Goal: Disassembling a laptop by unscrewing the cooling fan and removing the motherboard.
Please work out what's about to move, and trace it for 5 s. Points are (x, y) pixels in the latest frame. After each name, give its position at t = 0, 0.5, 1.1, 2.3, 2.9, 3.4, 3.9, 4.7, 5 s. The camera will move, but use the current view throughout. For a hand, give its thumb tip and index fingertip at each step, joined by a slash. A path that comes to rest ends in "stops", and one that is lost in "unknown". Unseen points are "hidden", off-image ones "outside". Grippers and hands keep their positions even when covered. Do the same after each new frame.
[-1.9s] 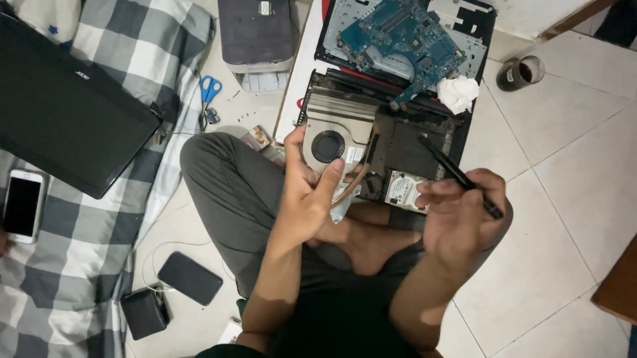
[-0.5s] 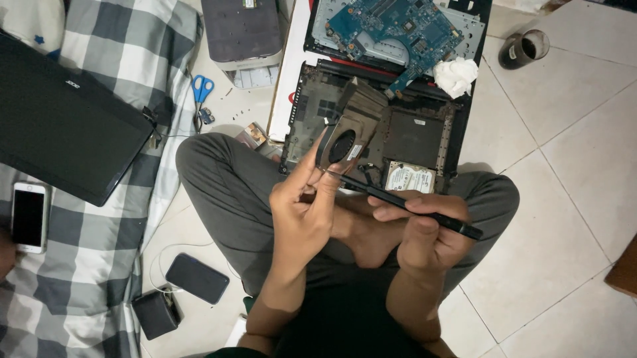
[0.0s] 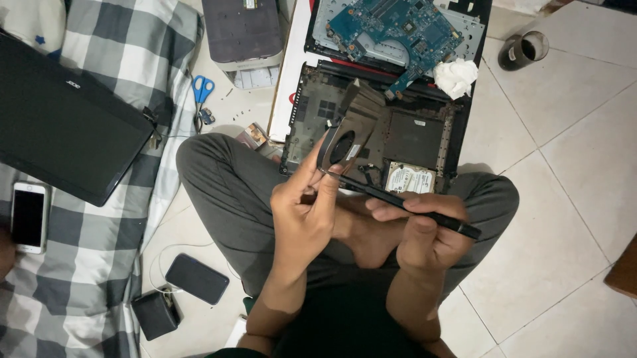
metal cooling fan with heatsink and copper pipe: (347, 136) (318, 134) (313, 132) (310, 129) (309, 128) (308, 127) (304, 127) (310, 126) (312, 125)
black precision screwdriver: (402, 203) (376, 195) (368, 179) (365, 182) (364, 183) (362, 181) (360, 176) (363, 187) (365, 185)
left hand: (325, 170)/(320, 136) (310, 166)/(307, 135) (306, 160)/(305, 130) (305, 158)/(302, 127) (301, 159)/(299, 126) (298, 158)/(299, 124) (296, 157)/(296, 125) (296, 159)/(298, 126) (300, 155)/(302, 124)
right hand: (428, 214)/(408, 203) (389, 200)/(390, 194) (387, 184)/(387, 175) (388, 189)/(396, 183) (395, 189)/(393, 185) (393, 186)/(391, 182) (384, 181)/(385, 177) (381, 191)/(371, 192) (379, 187)/(368, 192)

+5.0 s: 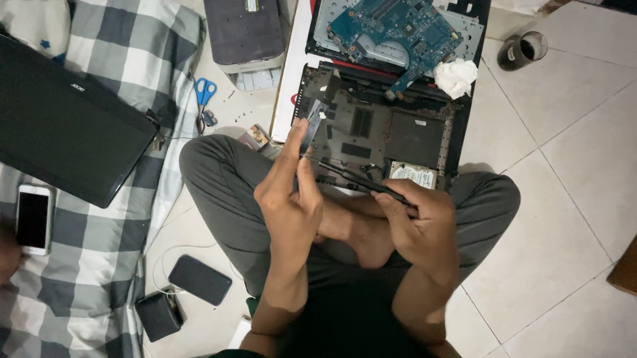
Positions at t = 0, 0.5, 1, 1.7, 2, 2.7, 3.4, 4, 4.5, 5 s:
metal cooling fan with heatsink and copper pipe: (315, 124) (309, 119) (337, 126) (350, 146) (374, 152) (202, 118) (201, 113) (204, 109) (207, 105) (228, 119)
black precision screwdriver: (366, 184) (422, 144) (405, 147) (401, 154) (441, 153) (370, 112) outside outside outside (355, 147)
left hand: (302, 154)/(304, 123) (275, 145)/(283, 128) (299, 164)/(305, 141) (310, 159)/(331, 139) (330, 161)/(353, 151) (194, 130)/(219, 119) (221, 114)/(224, 111) (219, 113)/(226, 111) (221, 119)/(228, 112) (259, 151)/(270, 123)
right hand: (380, 186)/(369, 191) (415, 170)/(404, 168) (392, 170)/(387, 170) (365, 171)/(375, 171) (394, 167)/(396, 176) (374, 125)/(373, 114) outside outside outside (386, 132)/(369, 137)

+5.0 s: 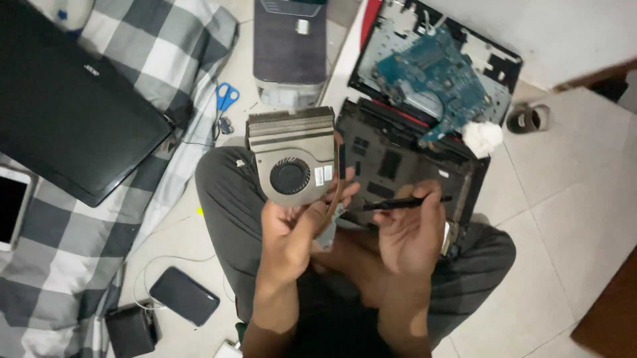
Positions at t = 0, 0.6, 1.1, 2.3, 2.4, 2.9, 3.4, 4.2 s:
metal cooling fan with heatsink and copper pipe: (296, 164) (427, 235) (425, 247) (399, 245) (399, 246) (412, 260) (399, 255) (408, 239)
black precision screwdriver: (403, 203) (483, 265) (502, 289) (489, 286) (489, 286) (491, 290) (495, 296) (523, 307)
left hand: (325, 204)/(337, 174) (458, 286)/(465, 248) (465, 296)/(466, 260) (436, 291)/(443, 278) (436, 293)/(442, 282) (458, 304)/(461, 275) (446, 298)/(444, 280) (449, 285)/(448, 276)
right hand: (439, 196)/(420, 196) (524, 269)/(514, 265) (549, 299)/(534, 290) (535, 295)/(521, 290) (536, 295)/(521, 289) (536, 298)/(521, 290) (543, 307)/(525, 294) (566, 318)/(547, 304)

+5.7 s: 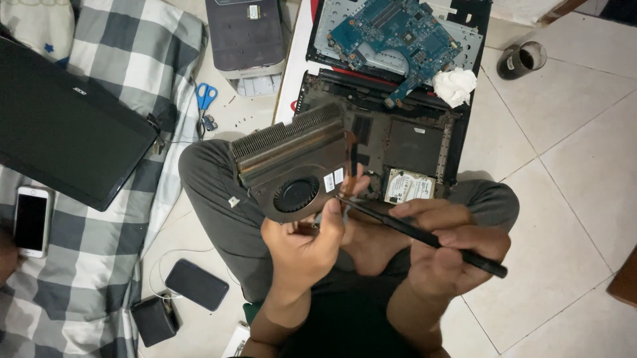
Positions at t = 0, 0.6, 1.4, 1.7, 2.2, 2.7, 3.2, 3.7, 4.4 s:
metal cooling fan with heatsink and copper pipe: (297, 175) (282, 172) (285, 183) (295, 189) (297, 190) (303, 197) (311, 196) (307, 191) (297, 186)
black precision screwdriver: (422, 236) (393, 227) (399, 231) (406, 235) (406, 236) (405, 239) (398, 237) (393, 230) (387, 223)
left hand: (334, 199)/(346, 201) (329, 196)/(343, 187) (333, 199)/(333, 174) (333, 207)/(324, 193) (337, 203)/(337, 181) (338, 203)/(335, 172) (329, 198)/(312, 180) (327, 198)/(310, 182) (322, 192)/(320, 164)
right hand: (449, 253)/(449, 236) (397, 234)/(410, 223) (416, 240)/(416, 232) (424, 239)/(423, 231) (424, 244)/(426, 235) (423, 244)/(426, 236) (397, 243)/(414, 234) (398, 244)/(418, 223) (406, 235)/(421, 225)

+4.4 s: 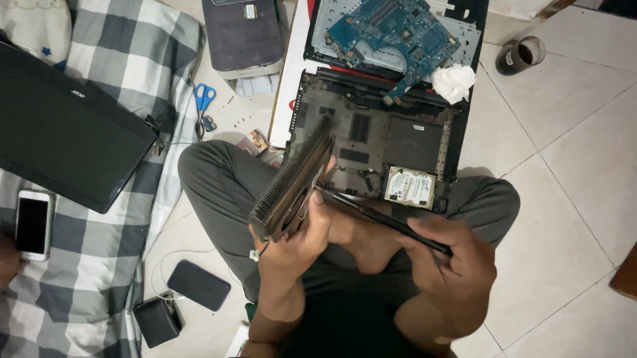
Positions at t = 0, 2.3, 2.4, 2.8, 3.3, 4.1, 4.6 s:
metal cooling fan with heatsink and copper pipe: (295, 186) (285, 191) (289, 190) (299, 182) (283, 172) (279, 172) (303, 169)
black precision screwdriver: (386, 221) (364, 213) (368, 215) (377, 212) (362, 201) (349, 204) (368, 206)
left hand: (320, 191)/(318, 163) (266, 226)/(265, 226) (302, 191)/(290, 166) (305, 192)/(291, 167) (303, 182)/(297, 166) (297, 180)/(285, 166) (300, 192)/(290, 156)
right hand: (406, 233)/(420, 222) (381, 220)/(381, 212) (379, 226)/(389, 211) (388, 214)/(392, 213) (377, 214)/(377, 199) (361, 226)/(365, 206) (368, 212)/(357, 207)

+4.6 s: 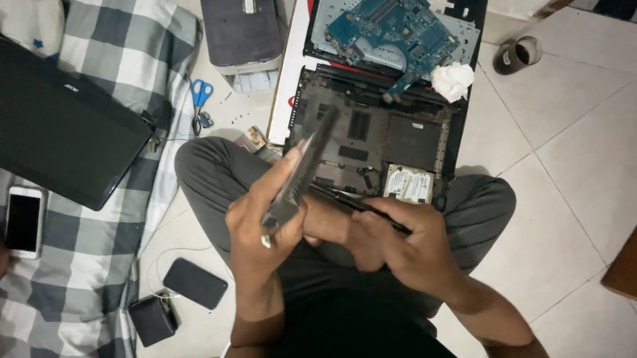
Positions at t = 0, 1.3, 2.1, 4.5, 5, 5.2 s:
metal cooling fan with heatsink and copper pipe: (302, 171) (277, 141) (394, 198) (294, 196) (284, 196) (283, 199)
black precision screwdriver: (366, 208) (387, 190) (455, 210) (419, 148) (387, 146) (384, 147)
left hand: (299, 194)/(288, 158) (308, 171)/(311, 154) (332, 203)/(344, 187) (267, 171)/(274, 170) (262, 170)/(270, 162) (259, 171)/(265, 162)
right hand: (366, 214)/(355, 209) (379, 194)/(377, 208) (422, 208)/(416, 214) (417, 158)/(417, 148) (391, 140)/(396, 130) (410, 93)/(420, 96)

